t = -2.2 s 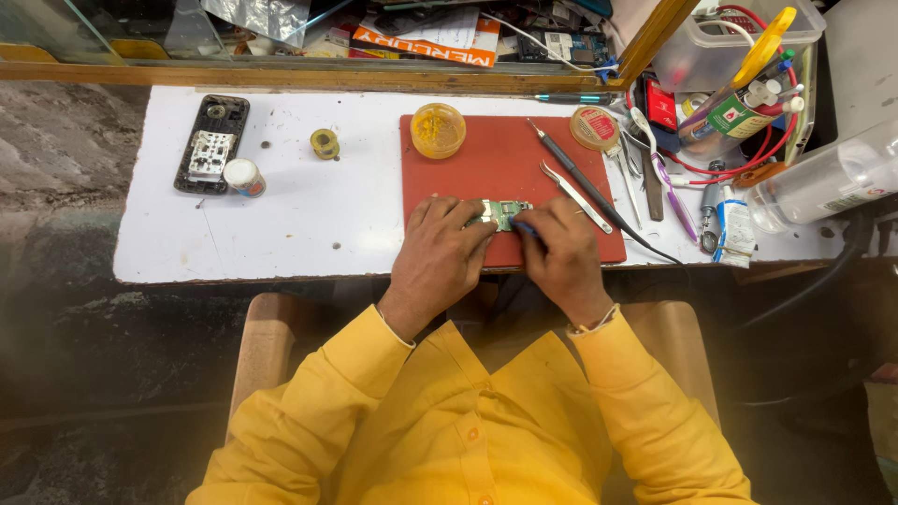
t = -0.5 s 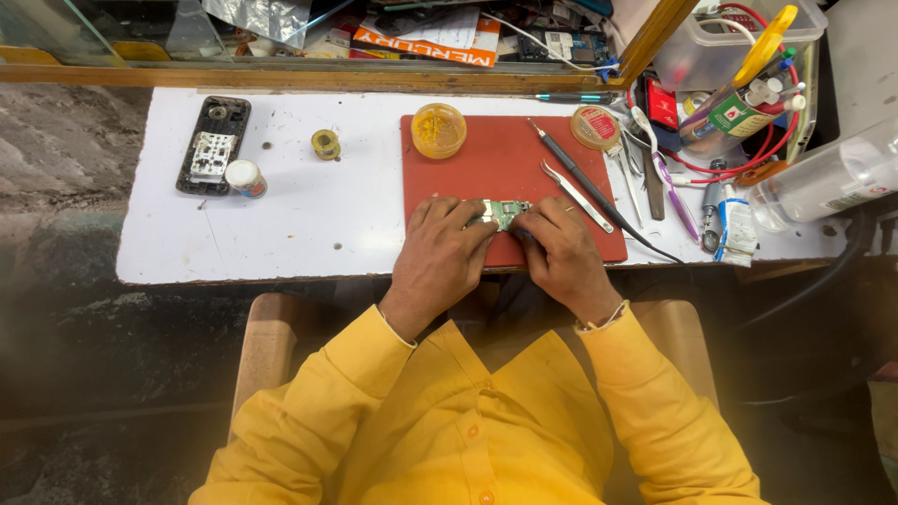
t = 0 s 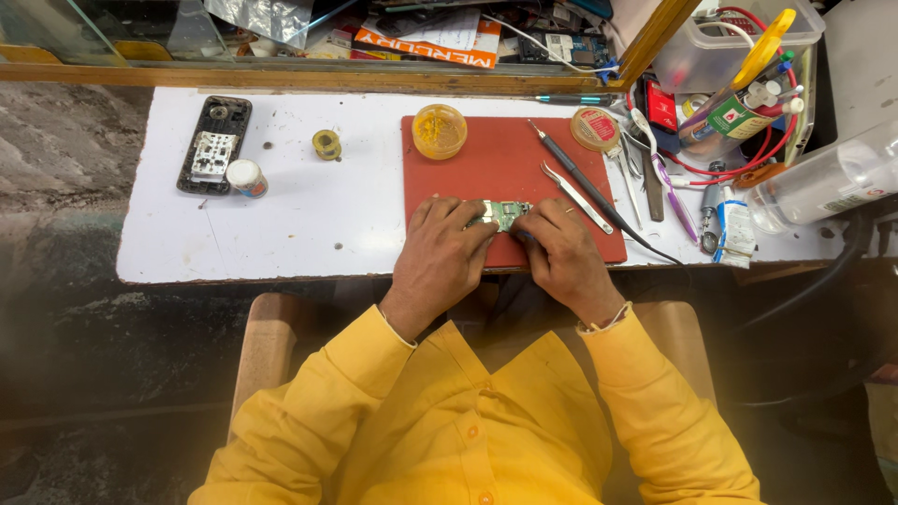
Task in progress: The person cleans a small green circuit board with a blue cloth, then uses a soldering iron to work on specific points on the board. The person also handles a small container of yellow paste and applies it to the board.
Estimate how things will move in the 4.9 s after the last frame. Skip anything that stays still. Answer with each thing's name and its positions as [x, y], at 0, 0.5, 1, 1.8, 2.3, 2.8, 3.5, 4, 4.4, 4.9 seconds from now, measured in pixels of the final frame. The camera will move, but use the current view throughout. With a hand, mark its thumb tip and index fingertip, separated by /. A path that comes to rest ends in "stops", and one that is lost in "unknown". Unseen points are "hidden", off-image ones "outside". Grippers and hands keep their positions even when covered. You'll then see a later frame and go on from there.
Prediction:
blue cloth: [521, 233] [519, 231] [519, 230] [533, 229] [526, 236] [528, 230] [522, 230] [559, 241] [570, 267] [563, 268]
left hand: [487, 239]/[493, 225] [488, 238]/[493, 224] [488, 238]/[494, 223] [488, 239]/[493, 225] [488, 238]/[493, 224] [487, 238]/[494, 223] [487, 239]/[494, 224] [487, 241]/[492, 228] [488, 236]/[471, 189] [487, 238]/[480, 198]
right hand: [527, 236]/[518, 226] [534, 237]/[516, 221] [524, 232]/[518, 221] [532, 229]/[527, 221] [525, 237]/[519, 228] [528, 230]/[523, 222] [523, 230]/[518, 220] [554, 236]/[551, 227] [591, 258]/[582, 246] [580, 259]/[572, 245]

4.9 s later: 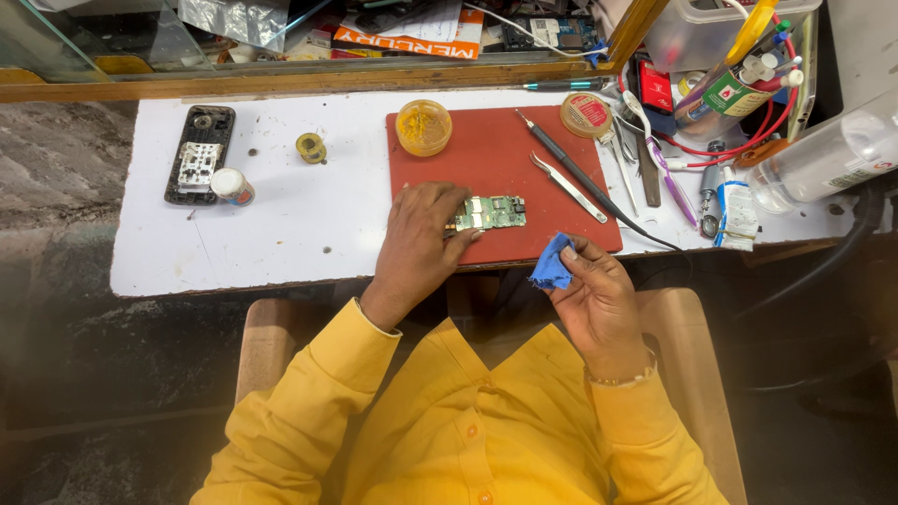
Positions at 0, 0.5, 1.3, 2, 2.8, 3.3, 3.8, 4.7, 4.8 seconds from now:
blue cloth: [553, 264] [607, 134] [623, 105] stops
right hand: [572, 253]/[564, 239] [626, 129]/[627, 110] [588, 247]/[589, 233] [504, 261]/[499, 221] [502, 264]/[498, 226] [503, 262]/[499, 227] [512, 272]/[506, 237] [577, 252]/[576, 241] [620, 225]/[624, 213]

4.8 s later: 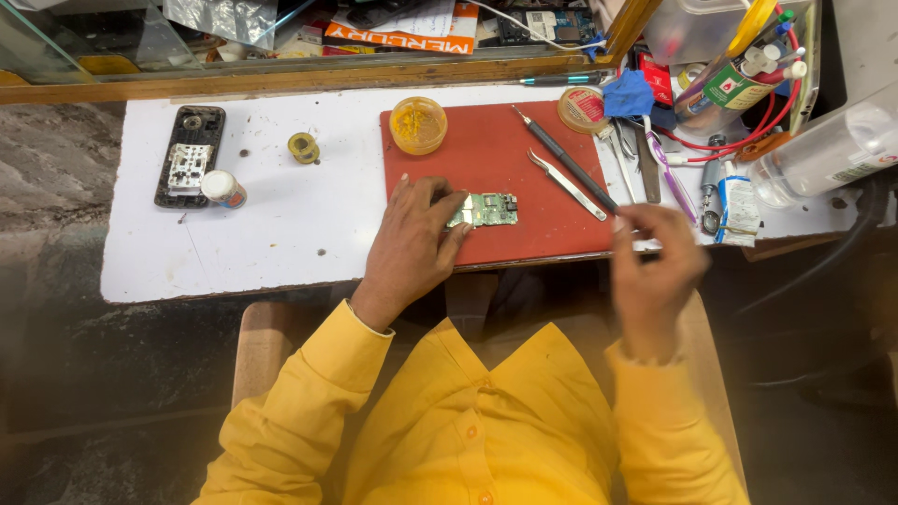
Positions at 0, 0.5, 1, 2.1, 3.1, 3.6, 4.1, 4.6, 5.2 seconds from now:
small green circuit board: [467, 210] [465, 211] [463, 213] [462, 213] [452, 225] stops
round container of yellow paste: [418, 125] [418, 125] [418, 125] [418, 125] [417, 126] [415, 130] [480, 227] [487, 234] [488, 236]
small thin metal blade: hidden hidden hidden [646, 225] [627, 256] [635, 264] [544, 244] [525, 241] [523, 242]
left hand: [466, 228]/[464, 196] [465, 227]/[463, 198] [461, 226]/[463, 198] [460, 226]/[461, 199] [435, 172]/[377, 107] [436, 159]/[390, 102] [499, 274]/[482, 176] [497, 285]/[493, 182] [500, 286]/[495, 185]
right hand: [622, 221]/[625, 209] [644, 189]/[645, 178] [651, 186]/[647, 166] [681, 235]/[657, 216] [635, 258]/[640, 251] [646, 266]/[655, 255] [556, 250]/[563, 238] [540, 244]/[544, 236] [539, 246]/[541, 239]

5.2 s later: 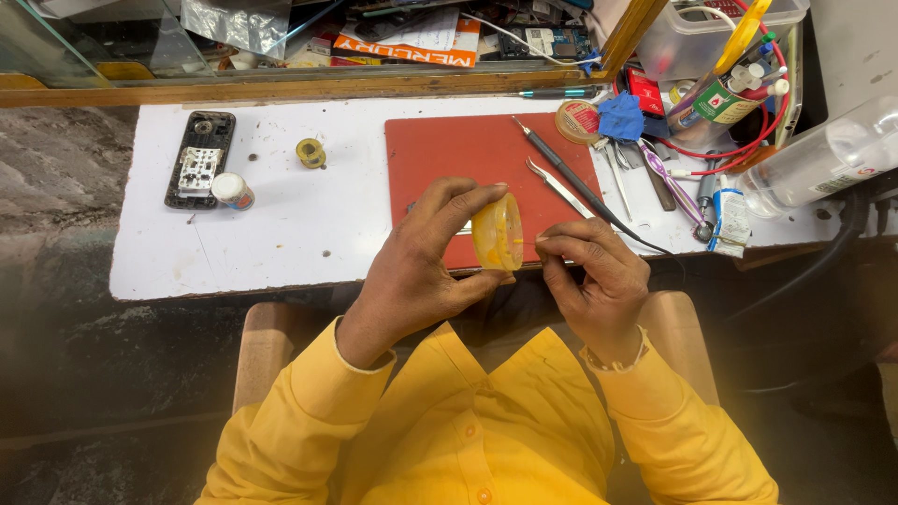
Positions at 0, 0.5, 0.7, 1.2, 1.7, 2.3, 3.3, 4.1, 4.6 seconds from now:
small green circuit board: [463, 226] [463, 226] [463, 226] [463, 226] [463, 226] [467, 200] stops
round container of yellow paste: [497, 233] [499, 234] [497, 227] [385, 158] [372, 157] stops
small thin metal blade: [528, 243] [529, 242] [537, 243] [547, 235] [515, 226] [501, 222] [504, 220] [501, 221] [498, 225]
left hand: [506, 284]/[503, 186] [507, 286]/[505, 187] [504, 280]/[498, 183] [407, 182]/[357, 140] [441, 203]/[415, 151] [469, 234]/[471, 190] stops
right hand: [542, 247]/[545, 239] [546, 250]/[547, 242] [555, 246]/[558, 238] [560, 240]/[563, 230] [525, 232]/[528, 228] [514, 232]/[512, 224] stops

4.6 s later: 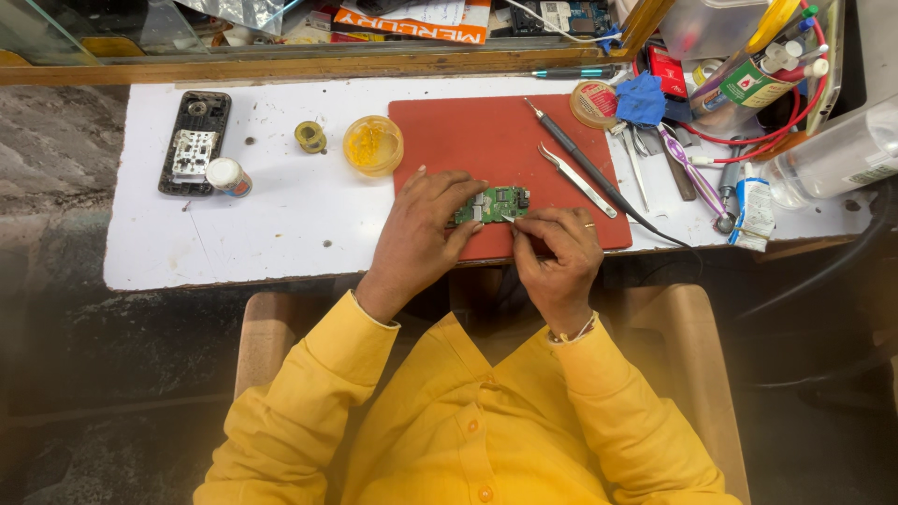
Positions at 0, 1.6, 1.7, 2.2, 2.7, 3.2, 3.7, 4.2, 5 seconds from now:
round container of yellow paste: [373, 146] [373, 146] [373, 146] [373, 146] [373, 146] [373, 146] [373, 146] [376, 147] [445, 165]
small thin metal blade: [508, 219] [510, 216] [510, 217] [514, 215] [514, 221] [515, 220] [517, 225] [531, 216] [478, 172]
left hand: [478, 228]/[483, 184] [479, 228]/[484, 187] [479, 229]/[484, 187] [479, 229]/[484, 188] [478, 230]/[484, 189] [478, 230]/[484, 190] [480, 229]/[483, 189] [411, 171]/[330, 113] [449, 192]/[438, 131]
right hand: [523, 227]/[521, 221] [522, 229]/[522, 220] [524, 229]/[522, 220] [528, 227]/[525, 221] [529, 230]/[526, 224] [529, 229]/[528, 223] [531, 231]/[530, 225] [541, 220]/[543, 216] [492, 181]/[490, 178]

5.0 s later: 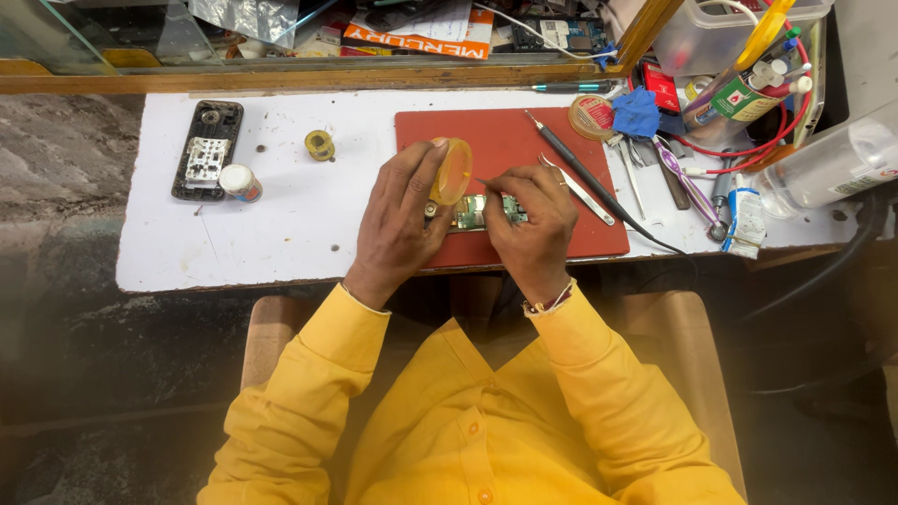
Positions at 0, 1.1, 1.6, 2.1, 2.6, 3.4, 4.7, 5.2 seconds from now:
round container of yellow paste: [450, 171] [455, 173] [460, 175] [460, 175] [460, 175] [456, 174] [440, 162] [356, 146]
small thin metal blade: [480, 180] [491, 185] [481, 174] [489, 183] [482, 183] [490, 191] [488, 199] [534, 221]
left hand: [451, 199]/[442, 140] [451, 202]/[449, 143] [448, 207]/[457, 148] [450, 209]/[455, 148] [451, 209]/[457, 149] [453, 205]/[451, 144] [441, 194]/[421, 133] [379, 169]/[345, 131]
right hand: [493, 188]/[492, 185] [502, 187]/[500, 181] [494, 182]/[495, 179] [501, 189]/[499, 185] [493, 191]/[493, 187] [500, 194]/[500, 188] [498, 202]/[497, 195] [542, 227]/[549, 218]

